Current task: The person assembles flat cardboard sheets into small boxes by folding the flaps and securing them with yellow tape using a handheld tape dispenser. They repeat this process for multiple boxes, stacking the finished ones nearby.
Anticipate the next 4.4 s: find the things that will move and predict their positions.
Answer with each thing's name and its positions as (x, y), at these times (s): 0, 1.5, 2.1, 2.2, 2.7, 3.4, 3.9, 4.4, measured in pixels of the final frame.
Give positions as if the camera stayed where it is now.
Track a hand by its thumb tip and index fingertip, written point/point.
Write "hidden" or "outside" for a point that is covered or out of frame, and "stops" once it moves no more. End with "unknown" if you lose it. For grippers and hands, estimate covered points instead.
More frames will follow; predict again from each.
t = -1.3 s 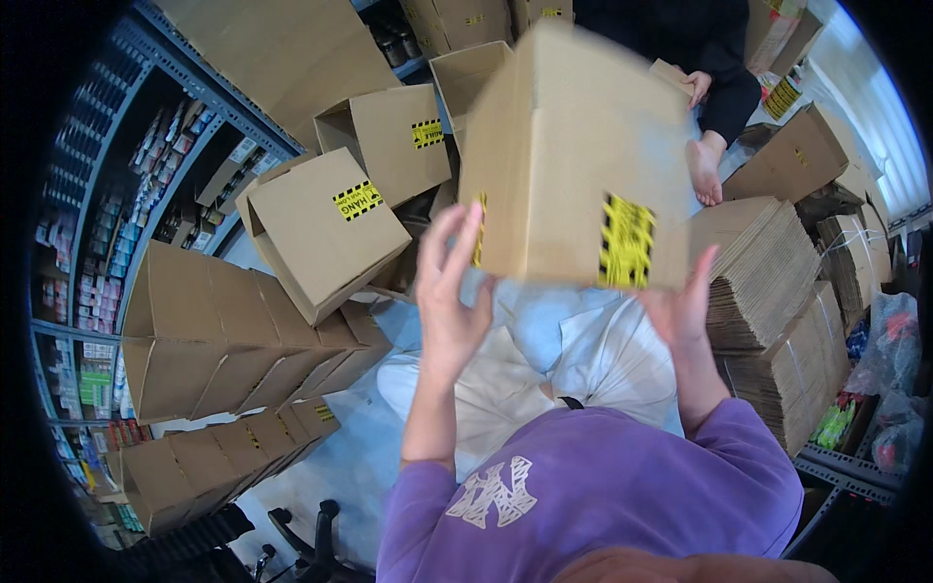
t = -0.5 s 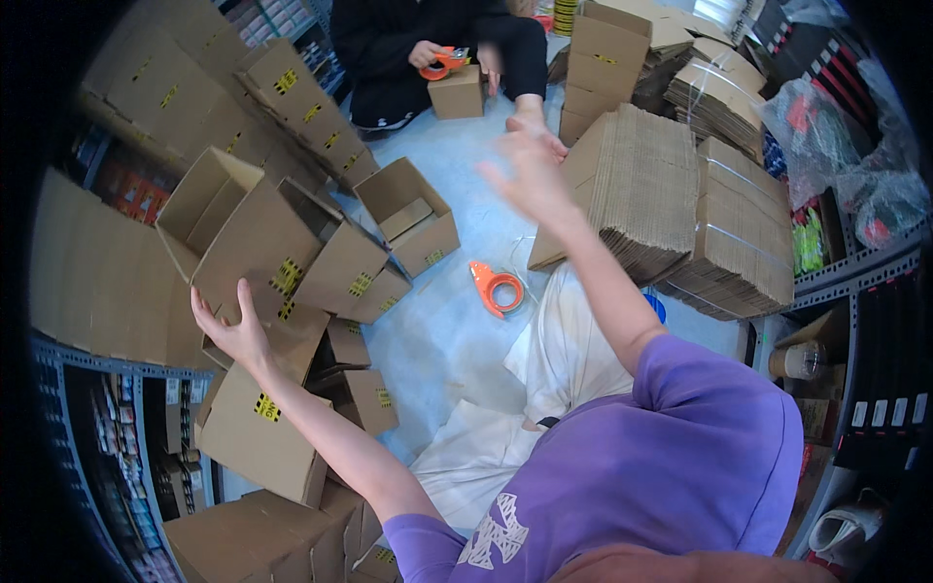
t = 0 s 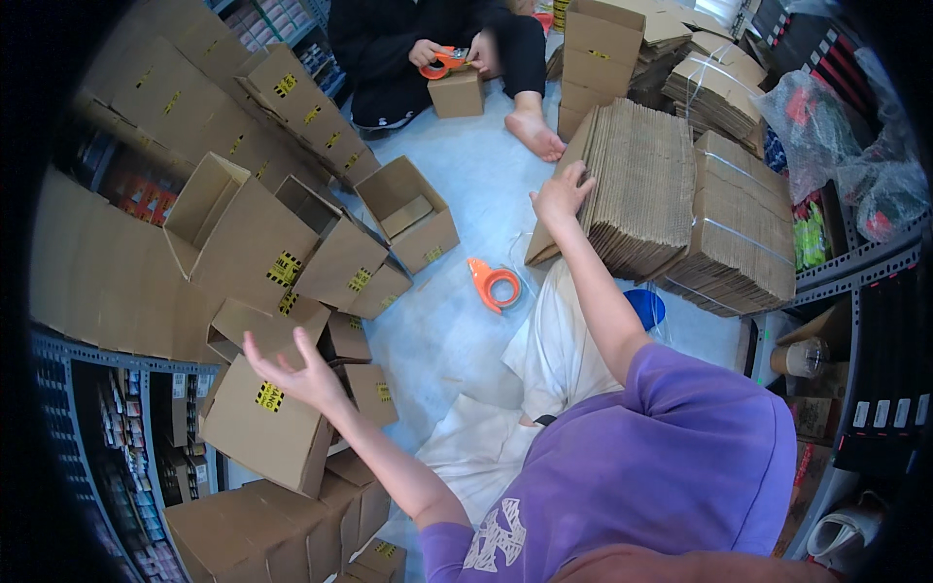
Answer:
cardboard sheet folded into a box: (561, 189) (408, 355) (417, 365) (423, 363) (400, 361) (452, 356) (448, 367) (452, 372)
left hand: (298, 329)/(250, 331) (371, 332)/(344, 343) (403, 385)/(340, 371) (415, 395)/(350, 380) (366, 340)/(343, 343) (402, 359)/(402, 362) (421, 418)/(423, 406) (428, 377)/(405, 360)
right hand: (536, 192)/(559, 175) (411, 357)/(402, 333) (438, 329)/(441, 329) (437, 322)/(441, 321) (446, 353)/(434, 338) (479, 380)/(471, 378) (464, 396)/(423, 364) (469, 347)/(442, 320)

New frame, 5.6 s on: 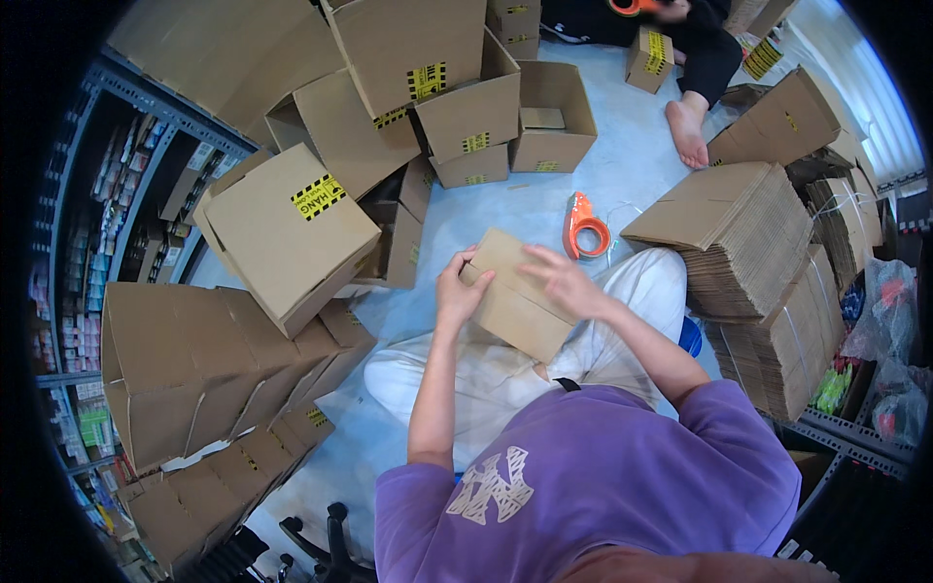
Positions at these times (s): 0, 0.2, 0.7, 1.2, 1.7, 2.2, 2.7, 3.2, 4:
cardboard sheet folded into a box: (522, 294) (521, 296) (523, 295) (522, 296) (501, 299) (519, 297) (526, 306) (465, 257) (472, 247)
orange tape dispenser: (586, 229) (582, 224) (587, 209) (532, 298) (510, 289) (534, 305) (584, 339) (559, 318) (618, 268)
left hand: (490, 272)/(478, 256) (486, 273)/(474, 261) (488, 272)/(474, 263) (479, 259)/(463, 251) (469, 253)/(469, 259) (477, 256)/(472, 261) (514, 244)/(492, 219) (529, 252)/(531, 219) (499, 287)/(532, 252)
right hand: (542, 286)/(533, 255) (569, 258)/(569, 249) (584, 235)/(596, 217) (547, 329)/(541, 301) (535, 322)/(519, 289) (549, 332)/(538, 300) (596, 369)/(588, 338) (567, 350)/(558, 320) (621, 296)/(610, 267)

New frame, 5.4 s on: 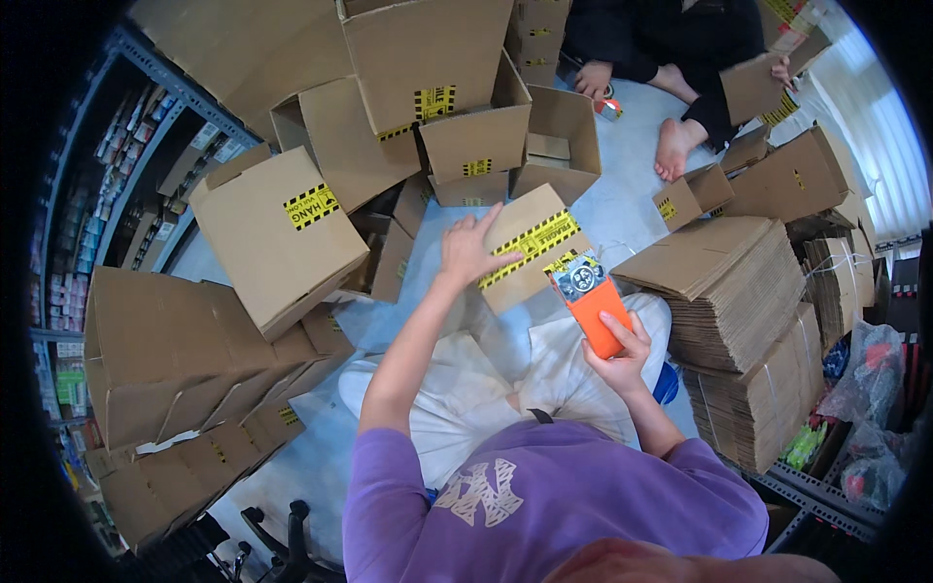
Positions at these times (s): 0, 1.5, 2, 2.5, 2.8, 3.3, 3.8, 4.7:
cardboard sheet folded into a box: (528, 248) (488, 271) (484, 268) (480, 270) (499, 305) (507, 288) (495, 303) (476, 346)
cardboard box with yellow tape: (558, 143) (558, 143) (558, 143) (558, 143) (558, 143) (563, 146) (653, 179) (526, 307)
orange tape dispenser: (593, 306) (550, 332) (568, 324) (598, 235) (589, 255) stops
left hand: (515, 254)/(493, 204) (516, 262)/(517, 219) (513, 288)/(533, 243) (486, 278)/(446, 235) (482, 318)/(472, 270) (425, 297)/(416, 282) (453, 261)/(457, 251) (459, 273)/(474, 266)
right hand: (584, 343)/(598, 313) (558, 367)/(555, 334) (565, 328)/(561, 309) (572, 243)/(587, 221) (574, 276)/(534, 287) (564, 178)/(564, 156) (676, 288)/(677, 274) (604, 365)/(589, 365)

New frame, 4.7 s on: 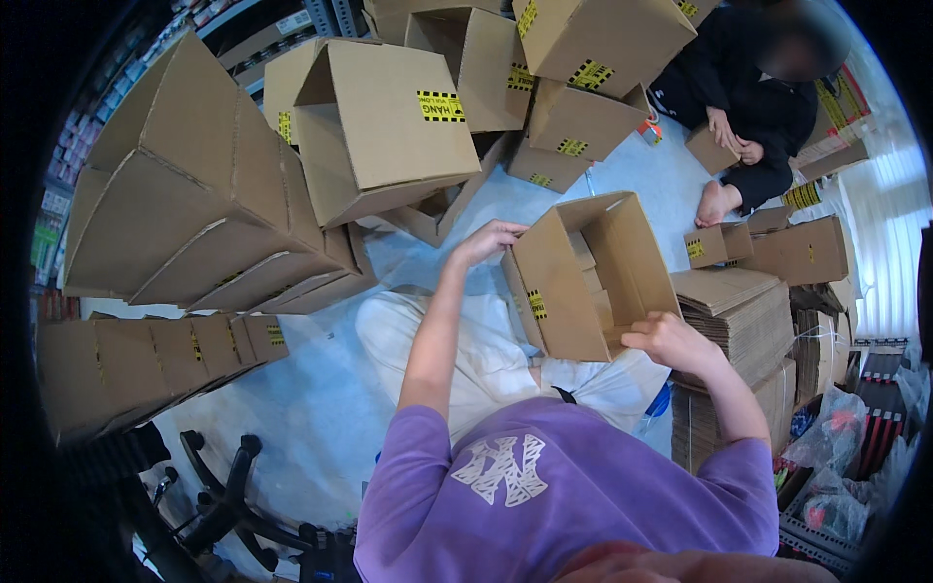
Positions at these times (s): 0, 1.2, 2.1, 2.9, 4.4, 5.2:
cardboard box with yellow tape: (601, 41) (601, 41) (601, 41) (596, 22) (631, 226) (658, 248)
cardboard box with yellow tape: (595, 277) (588, 274) (595, 267) (582, 273) (569, 336) (561, 303)
left hand: (523, 235)/(534, 235) (555, 212)/(571, 198) (493, 225)/(496, 207) (551, 209)/(558, 194) (539, 243)/(526, 196) (536, 226)/(538, 207)
right hand: (647, 347)/(637, 343) (607, 342)/(595, 340) (555, 319)/(575, 297) (653, 55)/(647, 12) (699, 294)/(700, 262) (709, 297)/(711, 261)

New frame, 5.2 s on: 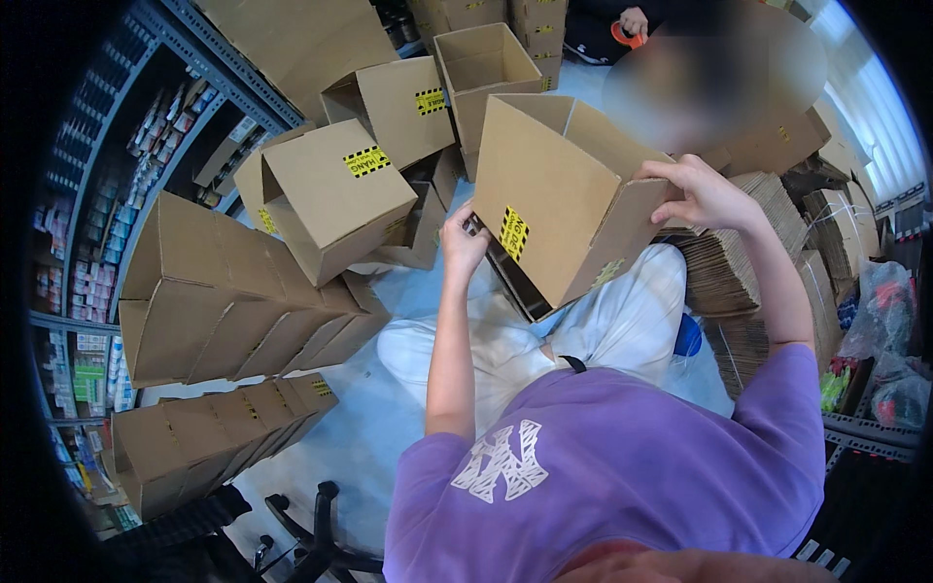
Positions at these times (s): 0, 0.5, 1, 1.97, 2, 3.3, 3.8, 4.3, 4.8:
cardboard box with yellow tape: (569, 197) (559, 201) (559, 204) (556, 215) (557, 217) (517, 299) (517, 299) (517, 299) hidden
cardboard box with yellow tape: (518, 280) (535, 306) (533, 307) hidden hidden (523, 295) (523, 295) (523, 295) hidden
cardboard box with yellow tape: (485, 70) (485, 70) (485, 70) (485, 70) (485, 70) (578, 123) (582, 144) (567, 169) (581, 180)
left hand: (490, 221)/(485, 204) (496, 241)/(451, 182) (489, 233)/(478, 182) (522, 153)/(525, 139) (525, 155)/(528, 140) (491, 178)/(479, 152) (488, 185)/(474, 155) (460, 114)/(467, 93) (525, 99)/(536, 77)
right hand: (656, 218)/(639, 183) (628, 215)/(603, 186) (625, 264)/(599, 245) (615, 279)/(582, 276) (615, 280)/(583, 277) (693, 129)/(676, 75) (656, 181)/(660, 130) (639, 251)/(645, 214) (620, 278)/(630, 251)

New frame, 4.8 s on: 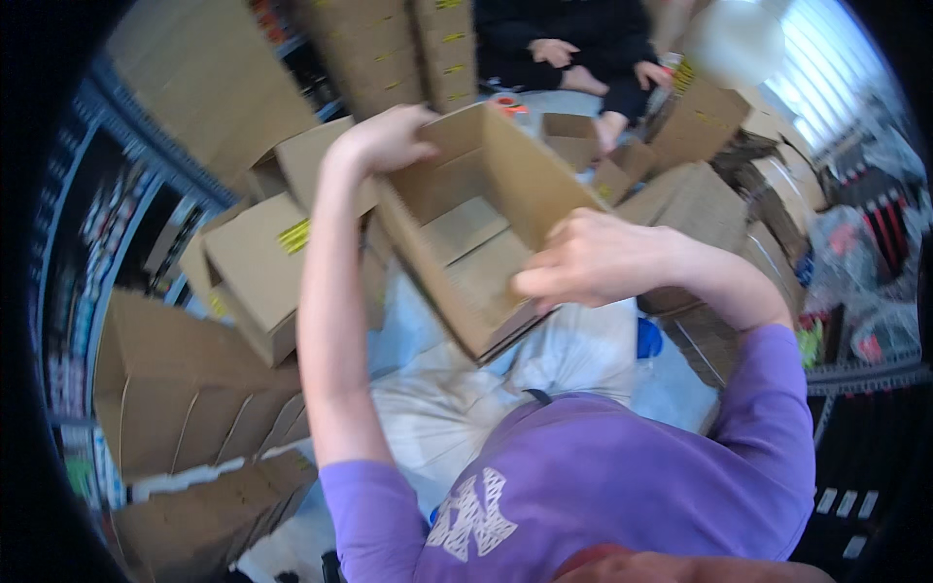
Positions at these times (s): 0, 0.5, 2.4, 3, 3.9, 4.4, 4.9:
cardboard box with yellow tape: hidden hidden (468, 302) (485, 326) hidden hidden hidden
cardboard box with yellow tape: (488, 226) (468, 232) (480, 277) (492, 317) (472, 347) stops
cardboard box with yellow tape: (270, 270) (270, 270) (506, 96) (491, 154) (451, 175) (461, 186) (480, 194)
left hand: (426, 154)/(434, 128) (421, 172)/(426, 153) (510, 334)/(502, 321) (518, 346)/(509, 339) (358, 87)/(338, 61) (368, 107)/(351, 75) (378, 110)/(360, 72)
right hand: (545, 312)/(548, 284) (543, 313)/(531, 306) (644, 52)/outside (587, 155)/(500, 39) (585, 257)/(560, 221) (570, 278)/(557, 247) (575, 278)/(561, 238)

